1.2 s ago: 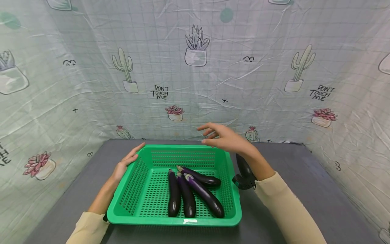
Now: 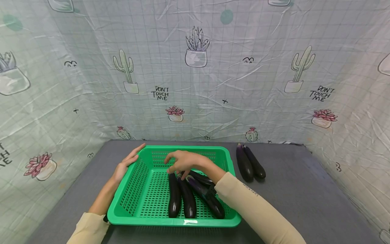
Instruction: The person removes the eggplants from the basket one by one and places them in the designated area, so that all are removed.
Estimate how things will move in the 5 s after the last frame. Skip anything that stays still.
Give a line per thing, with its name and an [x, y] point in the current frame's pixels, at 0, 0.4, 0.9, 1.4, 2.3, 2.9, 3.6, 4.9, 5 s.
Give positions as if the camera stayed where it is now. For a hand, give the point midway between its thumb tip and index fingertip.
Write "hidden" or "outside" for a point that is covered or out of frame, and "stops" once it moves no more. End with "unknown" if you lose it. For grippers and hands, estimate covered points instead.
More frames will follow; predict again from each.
dark purple eggplant: [174, 195] [174, 195] [174, 195] [171, 195] [171, 195] [171, 195] [171, 191] [171, 178] [171, 177]
right hand: [164, 169] [164, 175] [164, 179] [160, 186] [158, 193] [159, 192] [159, 185] [162, 171] [162, 171]

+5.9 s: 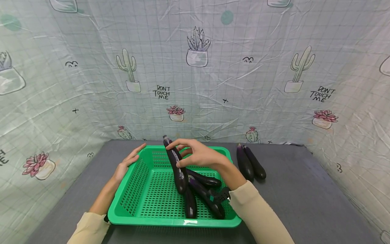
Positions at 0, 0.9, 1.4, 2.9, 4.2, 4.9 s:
dark purple eggplant: [176, 165] [197, 151] [213, 146] [263, 145] [267, 158] [266, 161]
right hand: [170, 158] [192, 146] [208, 140] [259, 140] [263, 153] [262, 155]

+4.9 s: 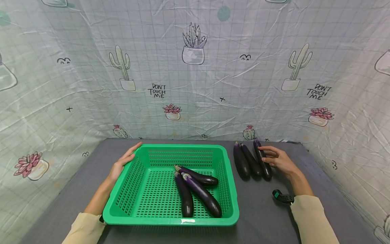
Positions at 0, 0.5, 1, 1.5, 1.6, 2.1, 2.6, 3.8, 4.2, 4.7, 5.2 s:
right hand: [259, 153] [258, 154] [257, 154] [258, 154] [258, 154] [259, 153] [260, 146] [242, 137] [220, 134] [192, 139] [176, 154]

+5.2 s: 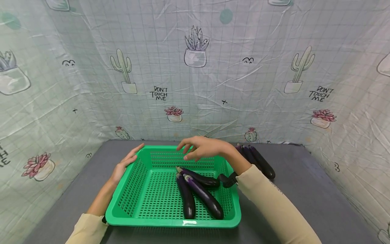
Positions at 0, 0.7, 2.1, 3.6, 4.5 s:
purple eggplant with pale green stem: [199, 178] [199, 178] [199, 179] [202, 165] [221, 149]
right hand: [178, 155] [184, 172] [189, 180] [195, 162] [218, 145]

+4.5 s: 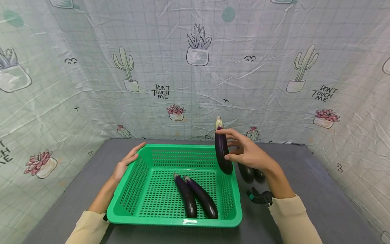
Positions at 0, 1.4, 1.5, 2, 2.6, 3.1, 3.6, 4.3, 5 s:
purple eggplant with pale green stem: [222, 148] [259, 140] [262, 141] [269, 145] [277, 148] [280, 152] [279, 157] [276, 159] [274, 161]
right hand: [219, 144] [258, 136] [261, 136] [268, 139] [272, 141] [277, 145] [273, 150] [271, 151] [269, 152]

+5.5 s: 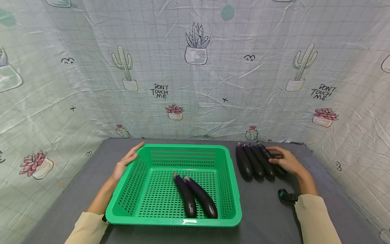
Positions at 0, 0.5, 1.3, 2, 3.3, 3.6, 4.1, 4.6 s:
right hand: [266, 154] [268, 155] [268, 154] [268, 155] [263, 137] [256, 136] [242, 137] [215, 140]

